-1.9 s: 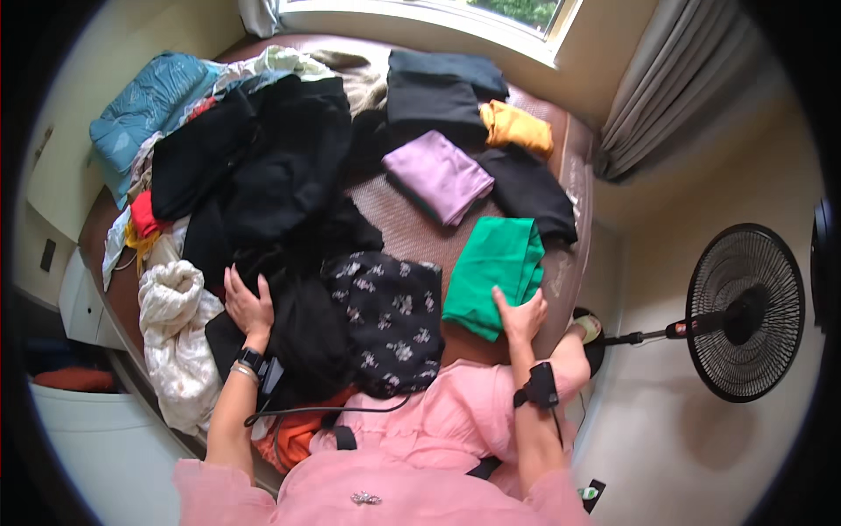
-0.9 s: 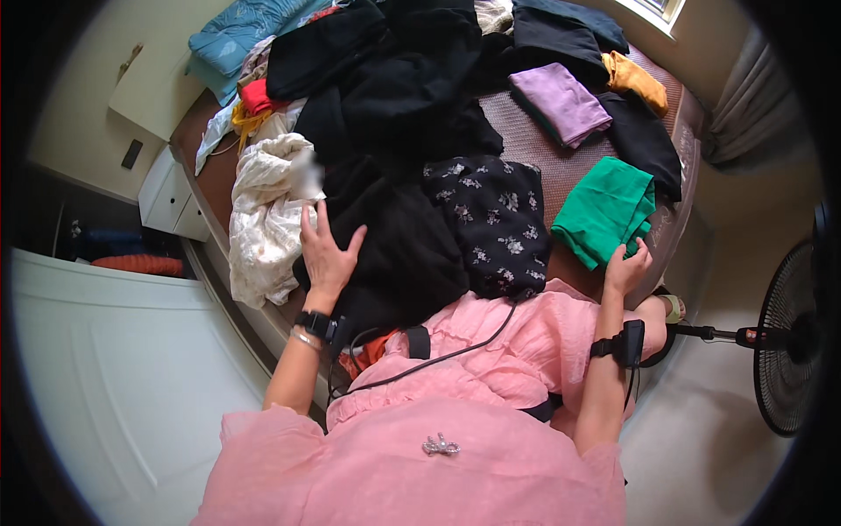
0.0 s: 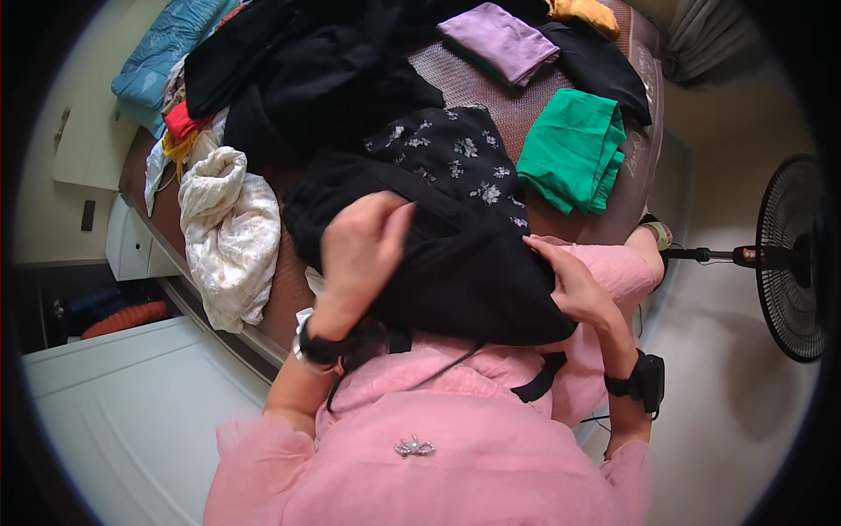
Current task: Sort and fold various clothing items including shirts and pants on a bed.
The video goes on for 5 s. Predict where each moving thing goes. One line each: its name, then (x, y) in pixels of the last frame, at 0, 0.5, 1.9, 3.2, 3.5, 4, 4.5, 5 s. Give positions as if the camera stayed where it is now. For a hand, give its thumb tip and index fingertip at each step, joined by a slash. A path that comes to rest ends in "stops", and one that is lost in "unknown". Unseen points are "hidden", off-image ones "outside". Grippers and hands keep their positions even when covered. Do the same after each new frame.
black sweatpants: (447, 263) (436, 260) (445, 275) (520, 298) (537, 300) (553, 263) (551, 253) (713, 248)
left hand: (407, 210)/(401, 213) (378, 264)/(348, 273) (423, 297)/(415, 295) (581, 216)/(602, 163) (617, 277)/(650, 220) (595, 96)/(592, 122) (632, 109)/(630, 110) unknown
right hand: (535, 290)/(528, 238) (547, 299)/(546, 250) (506, 197)/(508, 207) (626, 228)/(621, 208) (679, 230)/(661, 247) (748, 301)/(724, 264) (655, 296)/(671, 276) unknown

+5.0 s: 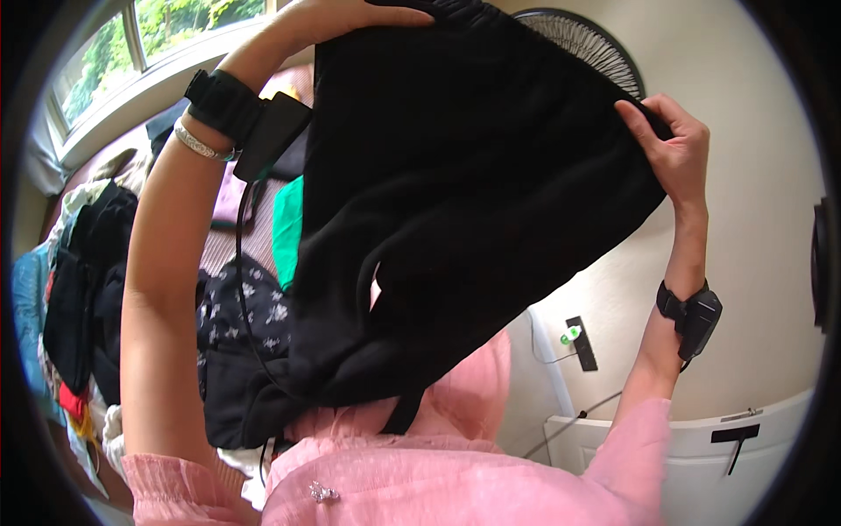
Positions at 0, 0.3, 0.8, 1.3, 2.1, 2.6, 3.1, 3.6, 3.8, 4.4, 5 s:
black sweatpants: (440, 197) (450, 158) (440, 195) (484, 315) (394, 378) (379, 397) (378, 394) (400, 386) (400, 388) (409, 402) (399, 383)
folded green garment: (288, 230) (288, 230) (288, 230) (288, 230) (288, 230) (288, 230) (288, 230) (318, 219) (314, 208) (308, 169) (314, 182)
black floral garment: (243, 313) (243, 313) (243, 313) (243, 313) (243, 317) (208, 342) (108, 346) stops
left hand: outside/(408, 6) outside outside (415, 195)/(435, 127) (269, 336)/(264, 309) (201, 382)/(175, 366) (94, 356)/(76, 333) (318, 243)/(295, 218) (313, 228)/(314, 197) (305, 177)/(317, 165) (301, 206)/(271, 186)
right hand: (616, 107)/(640, 115) (641, 80)/(677, 86) (604, 102)/(598, 92) (655, 258)/(635, 255) (538, 340)/(556, 347) (537, 342)/(559, 349) (530, 341)/(550, 343) (533, 355)/(551, 357) (532, 357)/(549, 360) (534, 363)/(551, 366) (531, 384)/(548, 386)

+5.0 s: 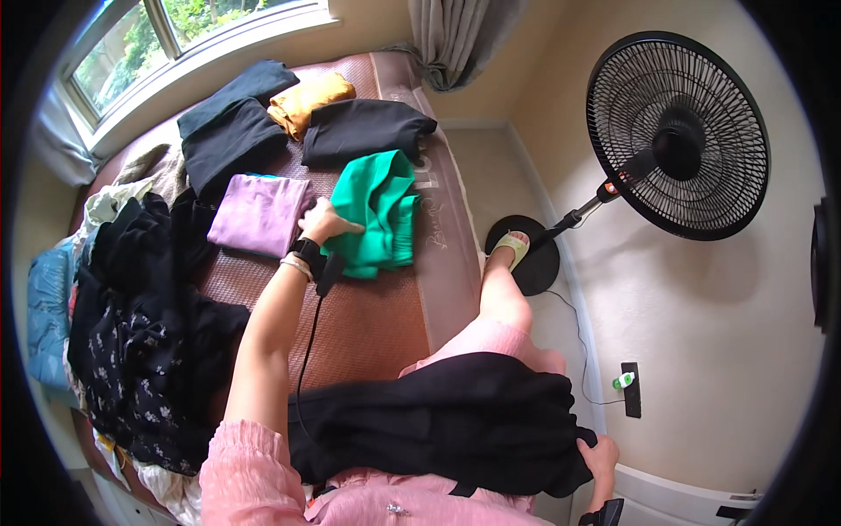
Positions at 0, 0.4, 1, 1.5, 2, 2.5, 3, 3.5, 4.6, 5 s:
black sweatpants: (447, 423) (436, 423) (454, 431) (449, 425) (502, 408) (402, 417) (477, 342) (342, 304) (432, 394) (432, 392)
folded green garment: (374, 213) (386, 192) (357, 124) (334, 151) (334, 151) (334, 151) (334, 151) (334, 151) (334, 151) hidden
left hand: (357, 228)/(321, 200) (372, 171)/(381, 170) (357, 132)/(361, 137) (335, 164)/(333, 170) (348, 399)/(340, 365) (250, 372)/(247, 359) (196, 179)/(188, 152) (73, 255)/(64, 253) (169, 448)/(160, 426) (184, 492)/(183, 490)
right hand: (578, 443)/(594, 445) (575, 438)/(590, 439) (575, 432)/(588, 433) (579, 424)/(590, 426) (671, 441)/(675, 439) (562, 359)/(552, 345) (622, 291)/(625, 292) (526, 126)/(550, 140) (602, 319)/(583, 306) (564, 385)/(557, 393)

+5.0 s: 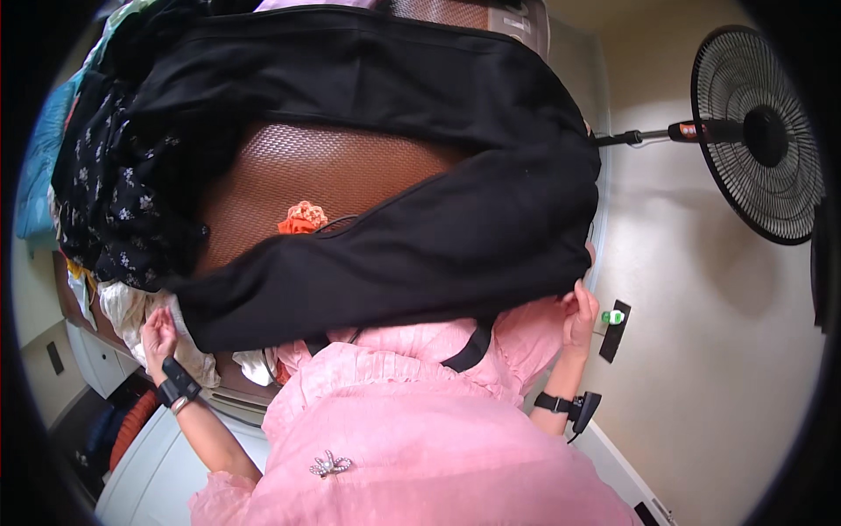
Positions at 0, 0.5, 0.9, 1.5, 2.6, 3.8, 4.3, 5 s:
black sweatpants: (460, 230) (427, 241) (434, 247) (478, 225) (460, 231) (435, 223) (358, 107) (360, 78)
left hand: (149, 314)/(149, 311) (198, 296)/(183, 304) (161, 304)/(172, 298) (193, 319)/(196, 314) (177, 303)/(164, 298) (183, 330)/(182, 326) (99, 250)/(98, 227) (191, 57)/(169, 60)
right hand: (585, 285)/(575, 290) (594, 254)/(579, 243) (667, 285)/(663, 272) (629, 283)/(619, 268) (534, 206)/(548, 197) (518, 301)/(527, 280) (613, 226)/(617, 214) (511, 105)/(519, 71)

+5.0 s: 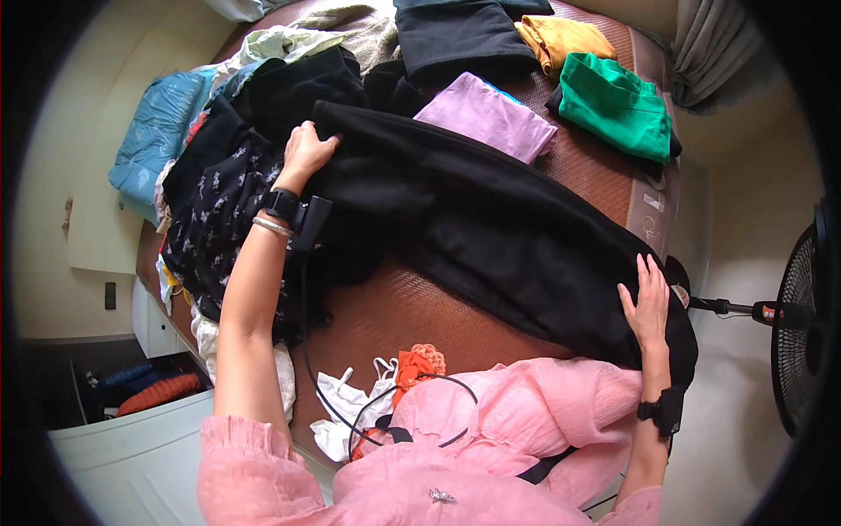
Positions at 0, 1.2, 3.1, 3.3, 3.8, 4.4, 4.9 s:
black sweatpants: (506, 237) (541, 266) (534, 278) (502, 245) (424, 294) (452, 304) (473, 320)
left hand: (335, 135)/(309, 125) (420, 144)/(441, 125) (163, 201)/(159, 187) (161, 189)/(160, 172) (184, 333)/(180, 312) (194, 320)/(193, 316) (253, 313)/(229, 303)
right hand: (625, 286)/(642, 254) (668, 313)/(672, 285) (739, 304)/(744, 279) (740, 277)/(743, 250) (605, 339)/(599, 320) (654, 275)/(643, 274) (559, 333)/(577, 321)

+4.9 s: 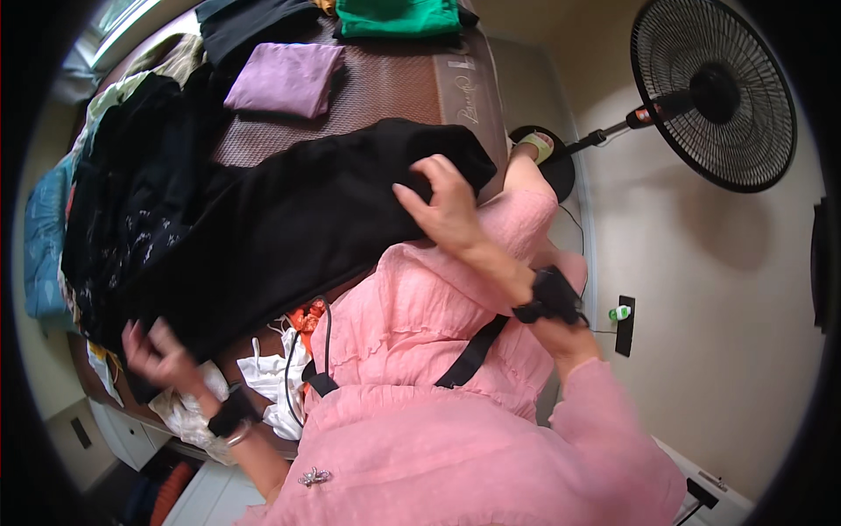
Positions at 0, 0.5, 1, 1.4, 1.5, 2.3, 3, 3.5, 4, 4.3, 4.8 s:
black sweatpants: (315, 217) (294, 212) (312, 216) (280, 243) (276, 246) (324, 216) (334, 214) (341, 206) stops
left hand: (152, 326)/(129, 325) (374, 120)/(367, 109) (497, 190)/(484, 165) (237, 267)/(228, 264) (195, 315)/(186, 320) (224, 306)/(208, 291) (236, 254)/(219, 232) (227, 220)/(219, 211) (255, 212)/(257, 208) (258, 217)/(263, 203) (254, 193)/(248, 195)
right hand: (401, 189)/(415, 173) (458, 165)/(480, 147) (507, 144)/(507, 138) (436, 180)/(428, 149) (436, 179)/(428, 148) (440, 179)/(434, 153) (296, 269)/(312, 215) (297, 262)/(299, 229) (299, 266)/(301, 236) (300, 266)/(295, 238) (307, 264)/(311, 238)

